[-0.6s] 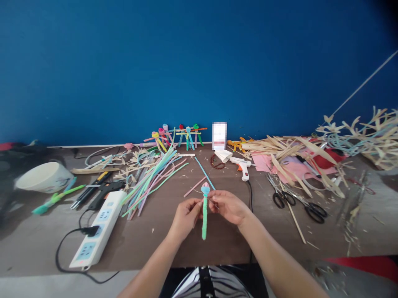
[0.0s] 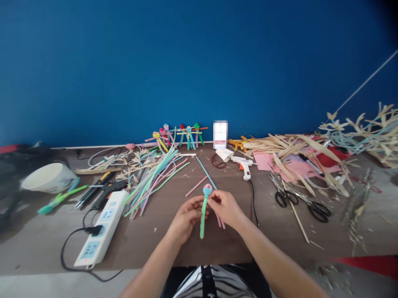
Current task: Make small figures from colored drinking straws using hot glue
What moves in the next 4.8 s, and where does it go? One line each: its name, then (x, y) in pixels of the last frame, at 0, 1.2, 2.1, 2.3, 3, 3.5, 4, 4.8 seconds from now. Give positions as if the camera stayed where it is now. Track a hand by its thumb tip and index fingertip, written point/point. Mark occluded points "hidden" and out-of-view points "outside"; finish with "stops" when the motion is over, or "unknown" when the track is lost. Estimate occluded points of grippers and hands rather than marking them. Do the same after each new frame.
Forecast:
straw figure with blue head and green and pink legs: (205, 203) (202, 205) (204, 207) (202, 205) (202, 204) (202, 203) (200, 201) (194, 198)
left hand: (205, 210)/(207, 199) (202, 200)/(204, 198) (204, 202)/(204, 200) (203, 201)/(204, 199) (203, 199)/(205, 199) (203, 199)/(203, 198) (202, 198)/(202, 198) (195, 194)/(195, 194)
right hand: (209, 200)/(207, 204) (211, 198)/(209, 197) (209, 203)/(207, 206) (211, 200)/(207, 201) (212, 199)/(207, 201) (214, 196)/(211, 195) (216, 193)/(211, 189) (213, 196)/(210, 187)

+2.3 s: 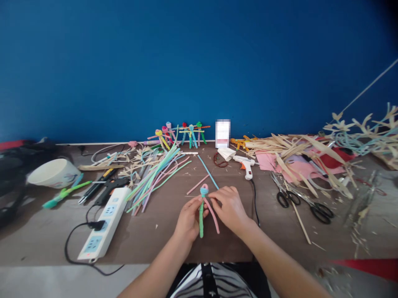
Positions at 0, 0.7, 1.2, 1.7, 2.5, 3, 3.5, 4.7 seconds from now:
straw figure with blue head and green and pink legs: (204, 203) (203, 202) (203, 201) (202, 199) (195, 196) (172, 184) (189, 187) (205, 198)
left hand: (204, 199)/(205, 197) (205, 197)/(207, 197) (205, 197)/(205, 196) (203, 196)/(204, 196) (197, 192)/(196, 192) (172, 180)/(173, 178) (190, 188)/(192, 182) unknown
right hand: (213, 199)/(208, 199) (213, 197)/(209, 199) (216, 194)/(213, 194) (218, 192)/(213, 187) (215, 195)/(212, 186) (216, 206)/(214, 202) (212, 197)/(207, 195) (214, 199)/(212, 205)

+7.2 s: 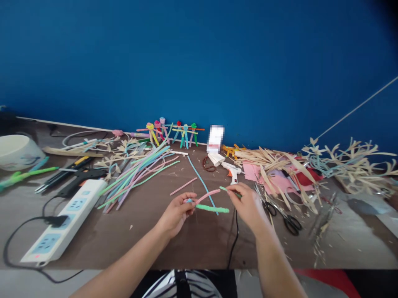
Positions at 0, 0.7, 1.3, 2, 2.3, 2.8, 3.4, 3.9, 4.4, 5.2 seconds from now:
straw figure with blue head and green and pink legs: (199, 204) (203, 209) (202, 210) (201, 209) (200, 211) (201, 211) (203, 211) (203, 212) (203, 215) (205, 211)
long mint green straw: (244, 201) (244, 214) (242, 221) (240, 222) (239, 217) (237, 219) (239, 212) (240, 214) (239, 213) (241, 218)
left hand: (197, 203)/(196, 197) (200, 207)/(205, 201) (202, 207)/(203, 202) (200, 204)/(197, 197) (199, 205)/(196, 198) (201, 206)/(199, 199) (200, 209)/(200, 197) (201, 207)/(201, 198) (200, 213)/(201, 200) (201, 210)/(200, 197)
right hand: (227, 192)/(223, 192) (209, 203)/(203, 204) (206, 203)/(204, 203) (205, 208)/(201, 206) (208, 208)/(199, 208) (210, 206)/(202, 208) (205, 210)/(198, 210) (205, 210)/(198, 212) (202, 213)/(197, 216) (204, 209)/(199, 211)

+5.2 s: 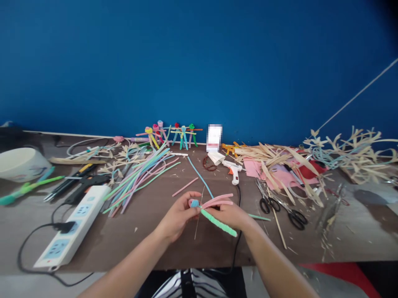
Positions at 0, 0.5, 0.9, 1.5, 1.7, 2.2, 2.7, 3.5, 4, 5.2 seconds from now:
straw figure with blue head and green and pink legs: (206, 209) (205, 211) (204, 211) (205, 217) (206, 215) (201, 214) (202, 213) (198, 208) (200, 208) (194, 205)
long mint green straw: (243, 214) (242, 216) (242, 218) (243, 217) (245, 216) (232, 208) (230, 211) (239, 231) (240, 231) (219, 213)
white hot glue gun: (233, 169) (233, 169) (233, 169) (233, 169) (233, 169) (233, 169) (240, 171) (223, 195) (221, 194) (232, 168)
left hand: (202, 209)/(201, 196) (201, 208)/(200, 198) (200, 209)/(199, 199) (202, 217)/(200, 215) (203, 216)/(201, 215) (199, 213)/(196, 216) (199, 215)/(198, 214) (198, 208)/(194, 207) (199, 209)/(196, 207) (194, 207)/(190, 208)
right hand: (205, 208)/(200, 210) (205, 210)/(200, 213) (205, 210)/(200, 212) (205, 216)/(203, 216) (205, 215)/(203, 215) (238, 177)/(238, 176) (242, 177)/(242, 179) (236, 208)/(232, 197) (234, 207)/(229, 197) (210, 205)/(205, 205)

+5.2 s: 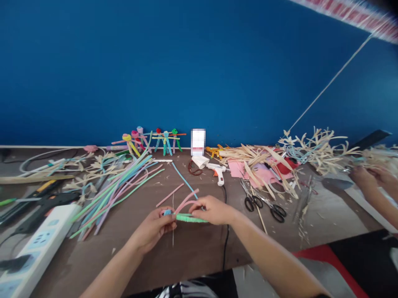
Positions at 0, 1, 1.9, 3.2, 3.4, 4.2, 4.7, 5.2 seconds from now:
long mint green straw: (205, 218) (225, 252) (191, 210) hidden hidden (221, 211) (219, 204) (229, 203)
right hand: (196, 211)/(191, 211) (189, 219)/(182, 217) (186, 212)/(185, 214) (187, 216)/(186, 219) (187, 216)/(187, 218) stops

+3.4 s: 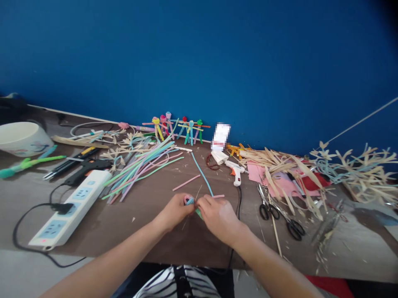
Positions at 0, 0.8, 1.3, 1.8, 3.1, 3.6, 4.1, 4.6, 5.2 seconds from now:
straw figure with blue head and green and pink legs: (198, 207) (197, 205) (196, 208) (197, 208) (197, 213) (198, 215) (196, 210) (193, 198) (193, 200)
long mint green straw: hidden (237, 211) (236, 204) (248, 206) (234, 242) (238, 250) (235, 247) (231, 238) hidden
left hand: (195, 207)/(191, 211) (192, 205)/(192, 207) (192, 208)/(189, 211) (193, 208)/(187, 209) (194, 211)/(192, 210) (192, 213)/(194, 215) (194, 208)/(194, 210) (192, 196)/(190, 199) (191, 201)/(191, 202)
right hand: (202, 207)/(201, 209) (202, 205)/(202, 207) (200, 207)/(199, 208) (201, 207)/(200, 207) (196, 208)/(199, 212) (196, 212)/(200, 215) (197, 209)/(201, 213) (198, 206)/(193, 203) (200, 204)/(196, 202)

